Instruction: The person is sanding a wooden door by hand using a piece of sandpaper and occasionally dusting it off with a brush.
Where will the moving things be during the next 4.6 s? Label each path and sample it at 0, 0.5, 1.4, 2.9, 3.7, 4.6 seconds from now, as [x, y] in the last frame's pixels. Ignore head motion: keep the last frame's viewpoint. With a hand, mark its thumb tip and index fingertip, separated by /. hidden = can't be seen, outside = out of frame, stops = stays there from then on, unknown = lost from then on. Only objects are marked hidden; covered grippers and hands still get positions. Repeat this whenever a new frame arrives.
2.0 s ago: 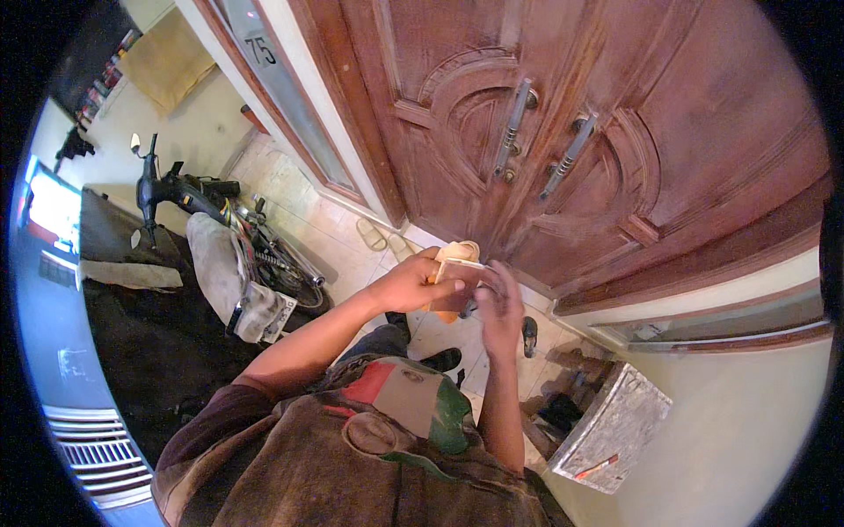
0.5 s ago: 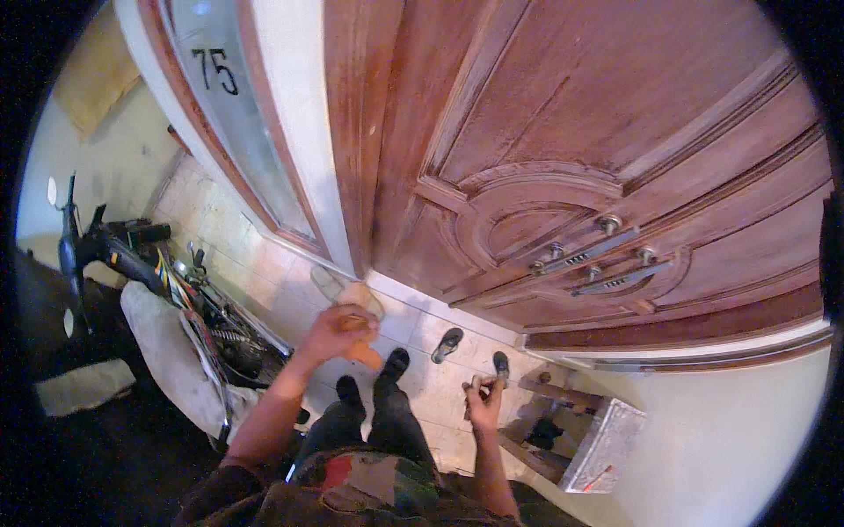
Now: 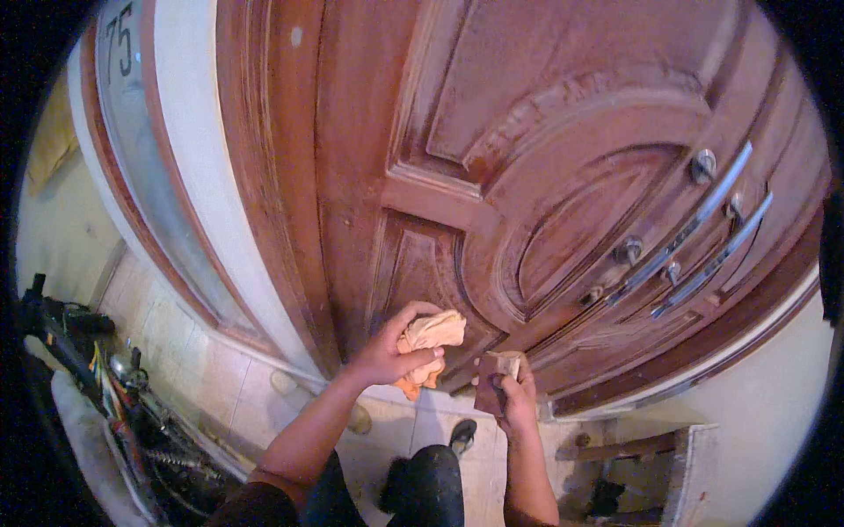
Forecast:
folded brown sandpaper: [496, 382] [550, 435] [542, 391] [521, 148] [516, 145] [521, 160]
orange cloth rag: [427, 345] [507, 447] [367, 445] hidden hidden hidden
left hand: [441, 354]/[441, 314] [568, 360]/[585, 321] [523, 374]/[537, 340] [688, 243]/[682, 200] [692, 247]/[692, 210] [697, 253]/[698, 228]
right hand: [499, 376]/[499, 355] [546, 439]/[573, 423] [543, 397]/[560, 381] [539, 183]/[509, 153] [542, 189]/[504, 173] [557, 181]/[523, 160]

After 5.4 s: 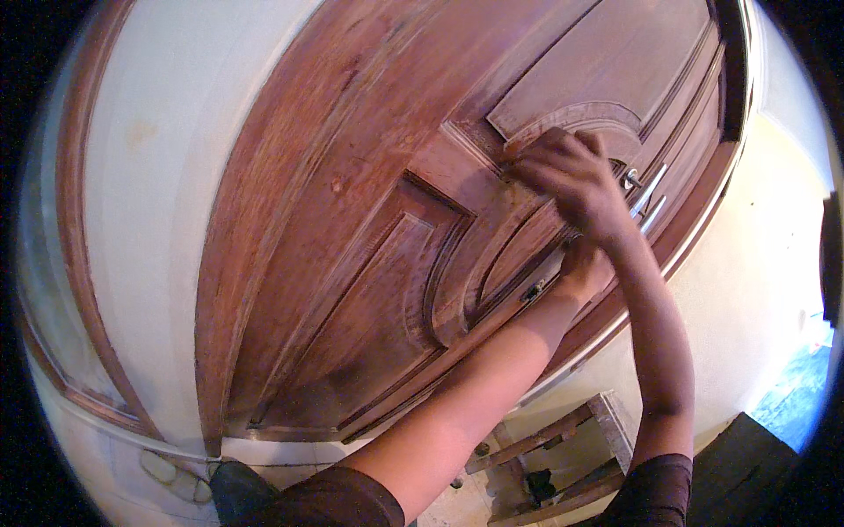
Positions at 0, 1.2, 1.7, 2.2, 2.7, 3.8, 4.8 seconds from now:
folded brown sandpaper: [527, 155] [532, 169] [537, 148] [567, 145] [533, 151] [532, 138] [535, 145]
left hand: [614, 234]/[608, 211] [616, 249]/[614, 237] [615, 254]/[606, 235] [618, 255]/[609, 235] [611, 249]/[609, 228] [596, 240]/[589, 229] [618, 240]/[614, 225]
right hand: [560, 167]/[535, 139] [548, 202]/[533, 161] [553, 194]/[541, 162] [552, 194]/[541, 157] [542, 189]/[529, 151] [546, 184]/[529, 155] [550, 181]/[526, 155]

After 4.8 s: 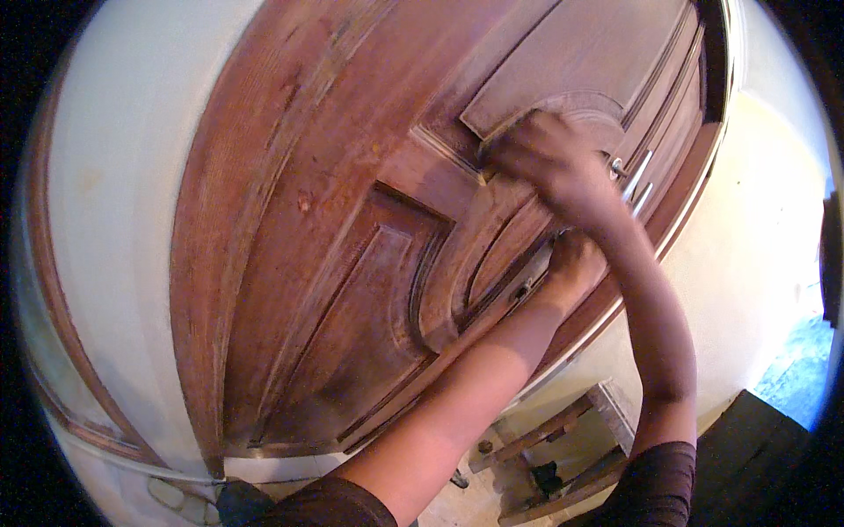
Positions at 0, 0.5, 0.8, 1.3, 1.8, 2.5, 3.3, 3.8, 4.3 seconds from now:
folded brown sandpaper: [512, 137] [506, 147] [556, 126] [519, 132] [483, 165] [497, 104] [534, 135] [535, 116] [568, 119]
left hand: [607, 228]/[601, 213] [603, 226]/[597, 214] [601, 243]/[594, 229] [602, 244]/[593, 235] [606, 239]/[591, 220] [606, 251]/[598, 233] [607, 238]/[600, 224] [594, 237]/[593, 217] [596, 242]/[592, 231]
right hand: [530, 174]/[502, 149] [541, 158]/[516, 137] [559, 160]/[536, 133] [539, 169]/[518, 141] [517, 189]/[495, 149] [527, 189]/[506, 163] [540, 165]/[512, 138] [532, 164]/[519, 135] [562, 140]/[549, 114]

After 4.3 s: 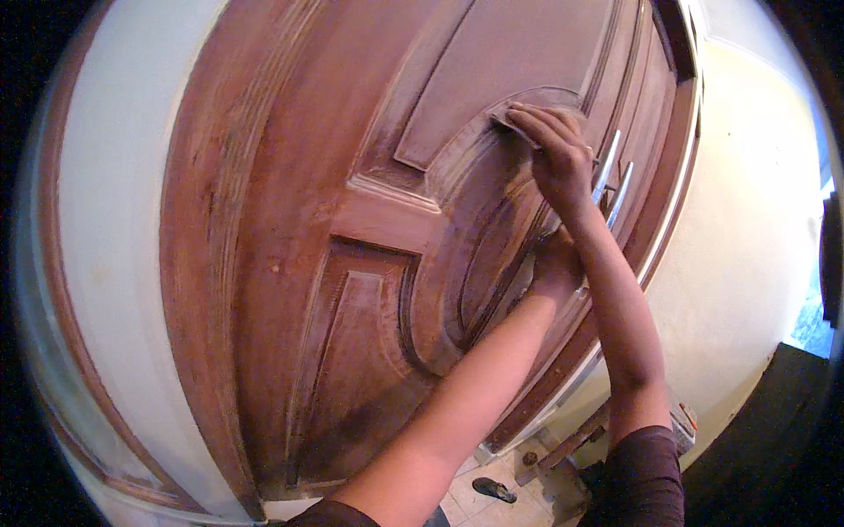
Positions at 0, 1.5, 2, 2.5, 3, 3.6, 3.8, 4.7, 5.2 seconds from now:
folded brown sandpaper: [514, 126] [483, 153] [445, 174] [567, 109] [574, 103] [572, 106] [444, 155] [516, 112] [406, 138]
left hand: [585, 239]/[579, 228] [576, 248]/[567, 235] [573, 239]/[559, 226] [580, 234]/[566, 221] [584, 230]/[567, 222] [588, 239]/[571, 230] [571, 234]/[559, 212] [580, 238]/[564, 217] [585, 228]/[566, 214]
right hand: [515, 149]/[494, 127] [513, 146]/[498, 123] [494, 158]/[479, 140] [550, 123]/[541, 106] [568, 114]/[549, 96] [563, 119]/[545, 104] [486, 159]/[462, 146] [518, 141]/[510, 117] [418, 186]/[403, 146]

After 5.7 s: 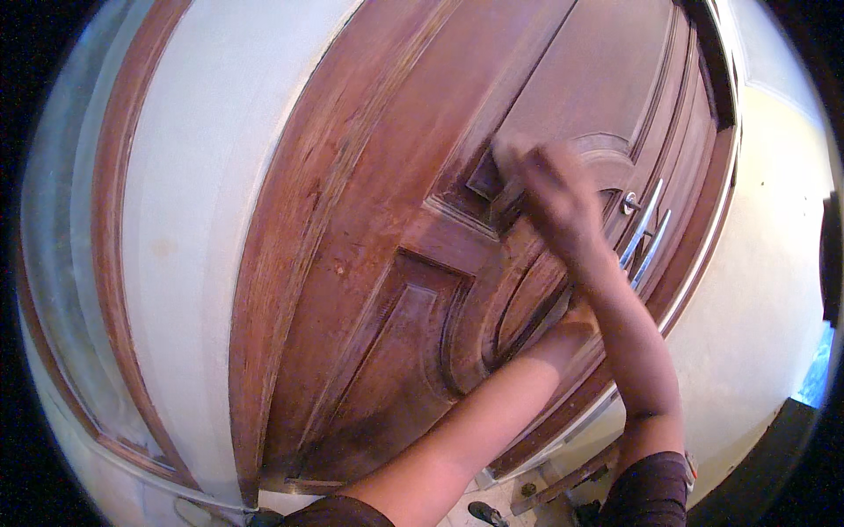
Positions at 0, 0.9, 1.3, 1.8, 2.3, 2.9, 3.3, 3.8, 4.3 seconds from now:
folded brown sandpaper: [508, 158] [531, 146] [500, 177] [503, 177] [518, 176] [517, 183] [509, 199] [605, 423] [498, 521]
left hand: [625, 296]/[612, 271] [624, 297]/[615, 283] [625, 294]/[618, 283] [629, 296]/[621, 283] [631, 305]/[624, 296] [631, 308]/[627, 293] [631, 320]/[628, 300] [626, 304]/[612, 285] [561, 323]/[568, 285]
right hand: [537, 211]/[528, 175] [527, 206]/[497, 190] [518, 214]/[498, 200] [519, 216]/[494, 199] [520, 215]/[496, 190] [511, 234]/[490, 211] [513, 234]/[488, 209] [594, 434]/[615, 412] [506, 508]/[497, 507]

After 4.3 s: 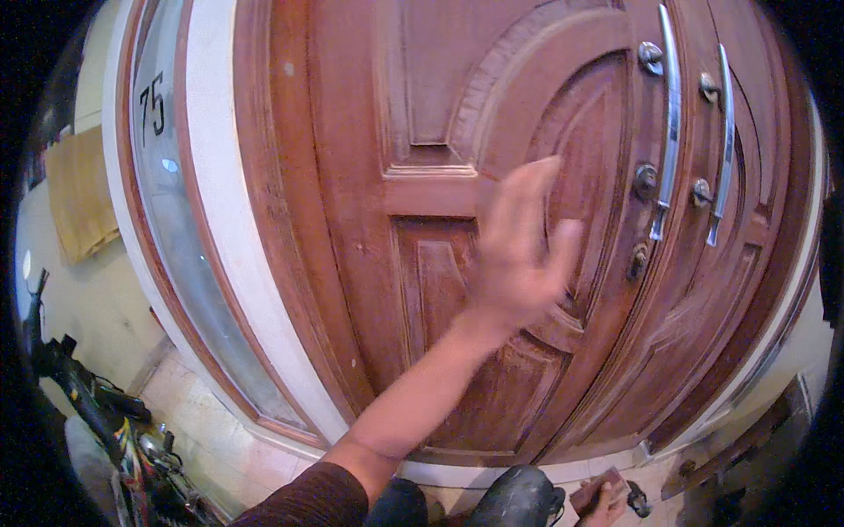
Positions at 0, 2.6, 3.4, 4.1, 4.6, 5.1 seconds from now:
folded brown sandpaper: [593, 491] [465, 514] [438, 524] stops
red-handled paintbrush: hidden hidden outside [395, 199] [421, 98] [403, 95]
left hand: [563, 221]/[547, 167] [461, 508]/[463, 503] [429, 518]/[433, 519] stops

